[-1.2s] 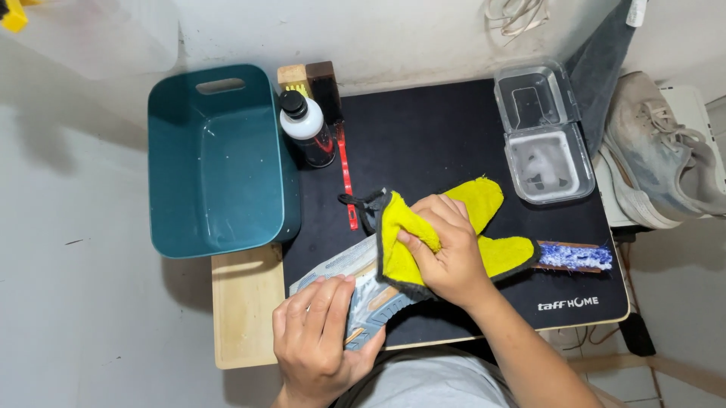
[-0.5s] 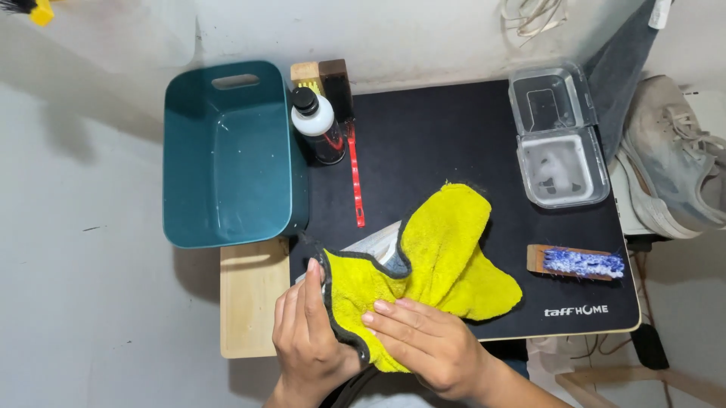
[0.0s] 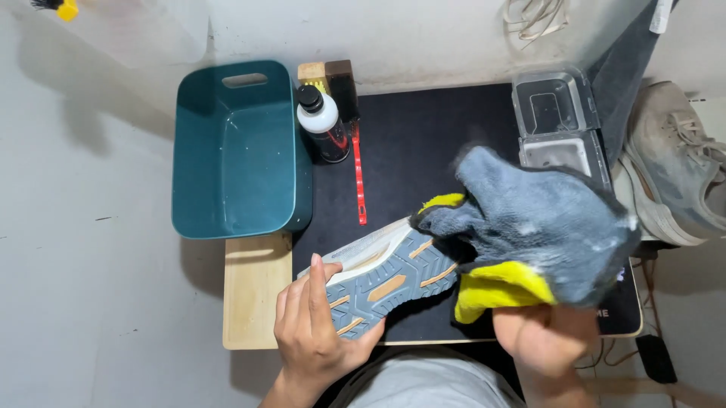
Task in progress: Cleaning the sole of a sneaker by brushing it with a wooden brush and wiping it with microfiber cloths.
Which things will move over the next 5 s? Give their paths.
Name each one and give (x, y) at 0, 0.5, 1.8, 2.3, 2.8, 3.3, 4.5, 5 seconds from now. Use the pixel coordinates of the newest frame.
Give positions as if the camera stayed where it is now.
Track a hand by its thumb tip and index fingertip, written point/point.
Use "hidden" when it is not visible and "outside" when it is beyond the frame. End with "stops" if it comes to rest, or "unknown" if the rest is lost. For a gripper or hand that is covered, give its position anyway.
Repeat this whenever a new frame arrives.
gray and white sneaker with blue-orange sole: (380, 278) (338, 297) (375, 276) (368, 293) (368, 293) (368, 293) (373, 288) (363, 290)
yellow and gray microfiber cloth: (531, 232) (413, 258) (483, 285) (470, 270) (472, 267) (490, 277) (495, 289) (580, 256)
left hand: (382, 302)/(315, 261) (378, 325)/(320, 282) (387, 319)/(329, 282) outside/(425, 404) outside/(486, 398) (510, 373)/(499, 334) (370, 358)/(341, 277) (358, 352)/(331, 269)
right hand: (554, 298)/(529, 227) (395, 286)/(385, 264) (500, 305)/(494, 290) (480, 291)/(478, 272) (485, 295)/(484, 280) (515, 306)/(504, 277) (567, 272)/(547, 246) (662, 268)/(620, 182)

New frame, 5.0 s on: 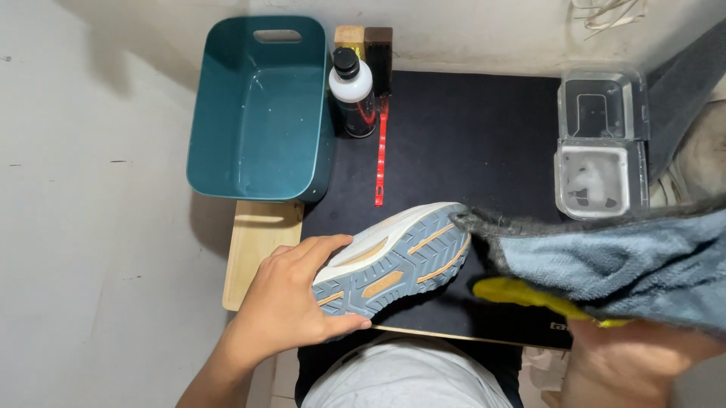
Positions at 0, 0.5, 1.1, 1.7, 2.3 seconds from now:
gray and white sneaker with blue-orange sole: (380, 266) (382, 266) (383, 259) (408, 251) (431, 256)
yellow and gray microfiber cloth: (613, 266) (530, 37) (444, 103) stops
left hand: (367, 327)/(351, 240) (368, 328)/(351, 242) (370, 324)/(355, 237) (379, 296)/(379, 226) (401, 303)/(405, 230)
right hand: (721, 289)/(684, 192) outside (432, 274)/(450, 200) (495, 291)/(507, 258) (593, 312)/(644, 268)

